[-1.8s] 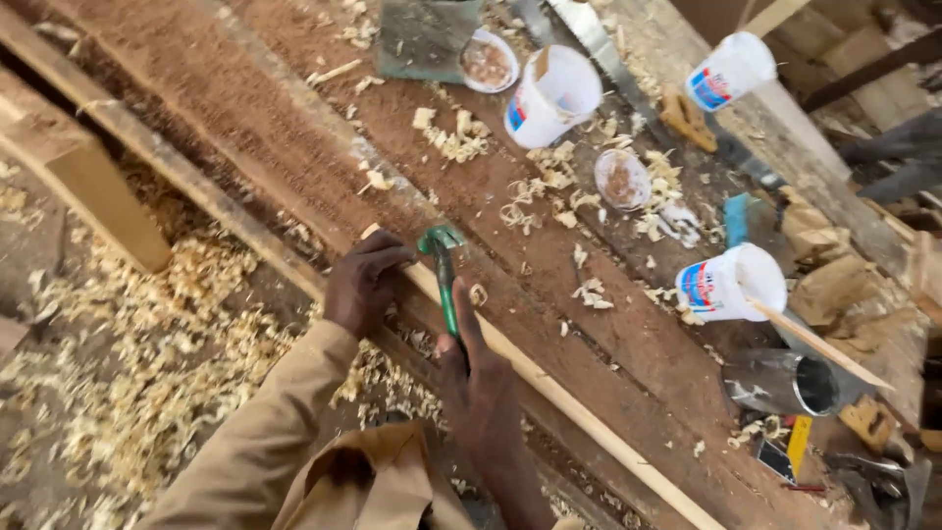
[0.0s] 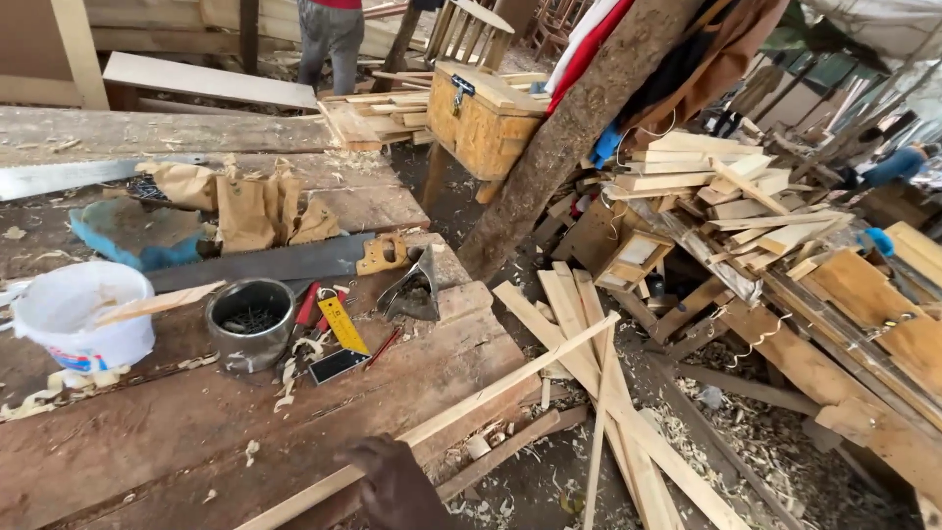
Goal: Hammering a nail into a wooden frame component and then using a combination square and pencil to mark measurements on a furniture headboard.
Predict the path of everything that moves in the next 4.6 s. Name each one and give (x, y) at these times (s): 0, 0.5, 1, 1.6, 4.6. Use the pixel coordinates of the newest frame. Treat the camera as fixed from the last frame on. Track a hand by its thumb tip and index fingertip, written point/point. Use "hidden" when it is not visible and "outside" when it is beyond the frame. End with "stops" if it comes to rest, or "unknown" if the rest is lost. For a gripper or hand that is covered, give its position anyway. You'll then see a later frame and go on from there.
long thin pale wooden strip: (405, 440) (343, 480) outside outside hidden
try square with yellow blade and black stock: (346, 336) (346, 336) (346, 336) (346, 336) outside
right hand: (370, 485)/(327, 465) (305, 518)/(288, 506) (205, 515)/(207, 510) (269, 312)/(271, 302) unknown

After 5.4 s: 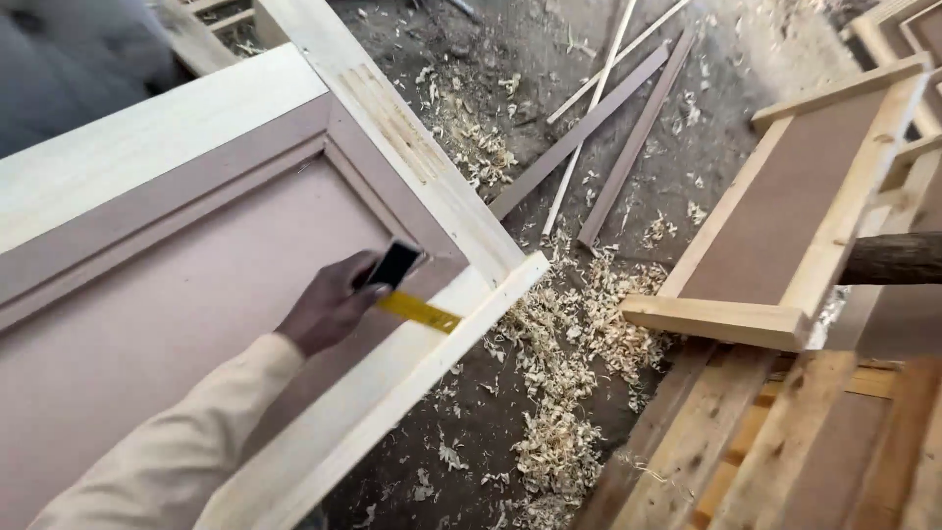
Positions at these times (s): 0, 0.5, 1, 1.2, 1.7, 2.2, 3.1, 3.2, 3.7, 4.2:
try square with yellow blade and black stock: (400, 299) (477, 227) stops
red pencil: hidden (499, 357) (506, 274) (503, 278) (513, 273) (504, 268) stops
left hand: (386, 282)/(390, 271) (465, 216)/(479, 184) (467, 212)/(475, 186) (470, 211)/(476, 184) stops

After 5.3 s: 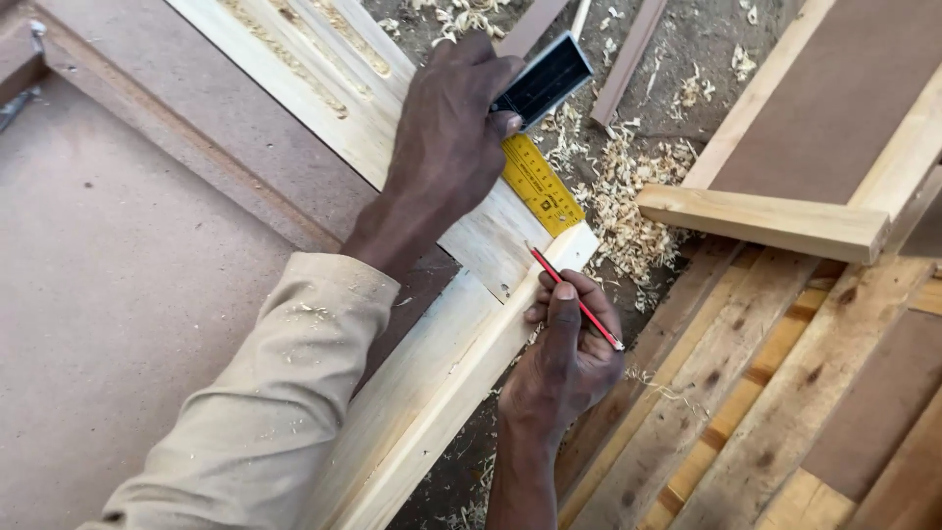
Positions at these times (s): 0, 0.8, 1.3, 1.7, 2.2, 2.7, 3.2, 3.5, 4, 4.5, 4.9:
try square with yellow blade and black stock: (530, 162) (532, 161) (533, 165) (506, 190) outside (277, 508) (287, 514) (275, 519) outside outside outside
red pencil: (575, 297) (581, 244) (580, 249) (512, 459) outside outside outside outside outside outside outside
left hand: (499, 116)/(516, 89) (502, 116)/(512, 99) (511, 121)/(513, 102) (485, 145)/(494, 144) (212, 522)/(246, 466) (240, 480)/(252, 444) (240, 479)/(264, 441) (237, 487)/(257, 447) outside outside outside
right hand: (569, 284)/(565, 276) (573, 237)/(565, 227) (574, 242)/(563, 235) (530, 478)/(514, 478) outside outside outside outside outside outside outside

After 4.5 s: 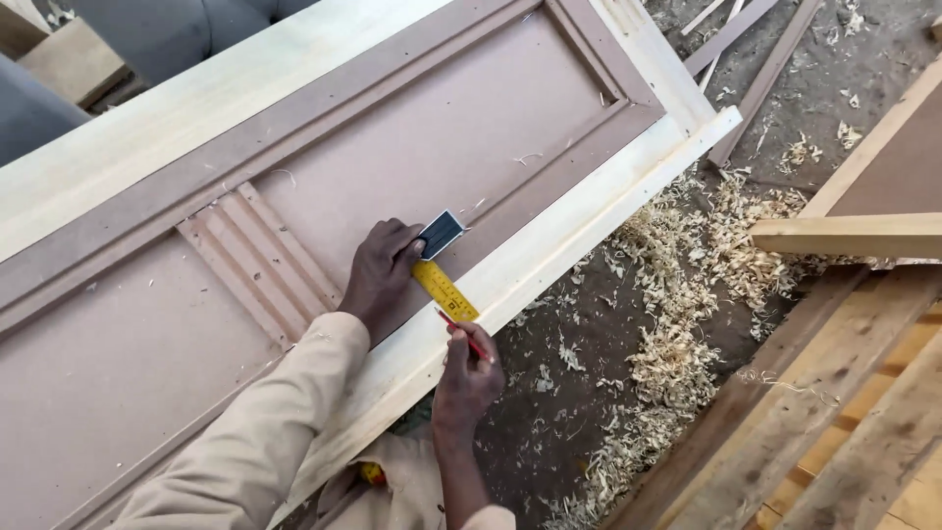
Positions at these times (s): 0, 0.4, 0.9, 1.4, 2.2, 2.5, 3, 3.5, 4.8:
try square with yellow blade and black stock: (434, 278) (431, 279) (433, 276) (433, 277) (430, 290) (393, 324) (249, 432) (165, 490) (146, 499)
red pencil: (465, 337) (458, 332) (461, 328) (460, 330) outside outside outside outside outside
left hand: (420, 243)/(429, 233) (416, 240)/(424, 236) (418, 238)/(429, 235) (418, 237)/(429, 235) (415, 252)/(427, 245) (362, 298)/(369, 283) (219, 397)/(236, 383) (142, 447)/(159, 432) (127, 456)/(150, 443)
right hand: (461, 336)/(459, 329) (452, 326)/(452, 321) (456, 325)/(454, 316) (458, 325)/(453, 315) outside outside outside outside outside

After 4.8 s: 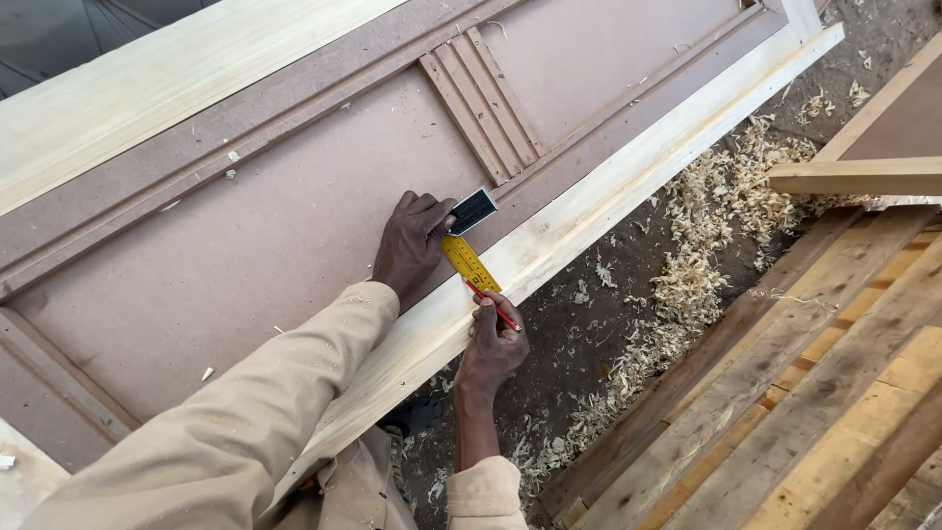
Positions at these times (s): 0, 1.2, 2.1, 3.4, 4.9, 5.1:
try square with yellow blade and black stock: (461, 253) (408, 270) (285, 394) (267, 401) outside outside
red pencil: (492, 305) (478, 395) (314, 462) (303, 468) outside outside
left hand: (454, 215)/(459, 213) (389, 231)/(401, 226) (268, 354)/(283, 341) (249, 362)/(263, 350) (22, 525)/(47, 498) (28, 523)/(44, 507)
right hand: (486, 303)/(487, 295) (485, 398)/(480, 389) (304, 460)/(306, 450) (291, 472)/(295, 457) outside outside

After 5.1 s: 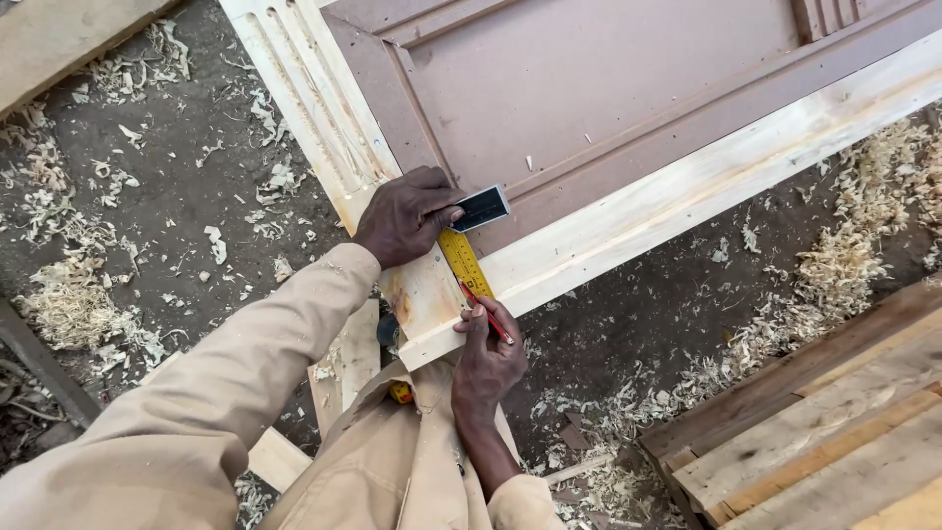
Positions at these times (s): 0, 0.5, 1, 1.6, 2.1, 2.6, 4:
try square with yellow blade and black stock: (459, 250) (459, 252) (454, 254) (396, 281) (387, 281) (387, 281) (414, 263)
red pencil: (486, 312) (485, 311) (490, 327) (453, 358) (418, 342) (412, 337) (421, 342)
left hand: (461, 208)/(464, 203) (462, 209)/(466, 200) (456, 209)/(462, 205) (397, 234)/(401, 233) (390, 236)/(397, 234) (390, 234)/(396, 238) (397, 218)/(404, 216)
right hand: (480, 311)/(480, 301) (478, 304)/(475, 297) (482, 320)/(479, 315) (443, 351)/(438, 345) (411, 335)/(409, 327) (404, 336)/(401, 328) (412, 337)/(407, 331)

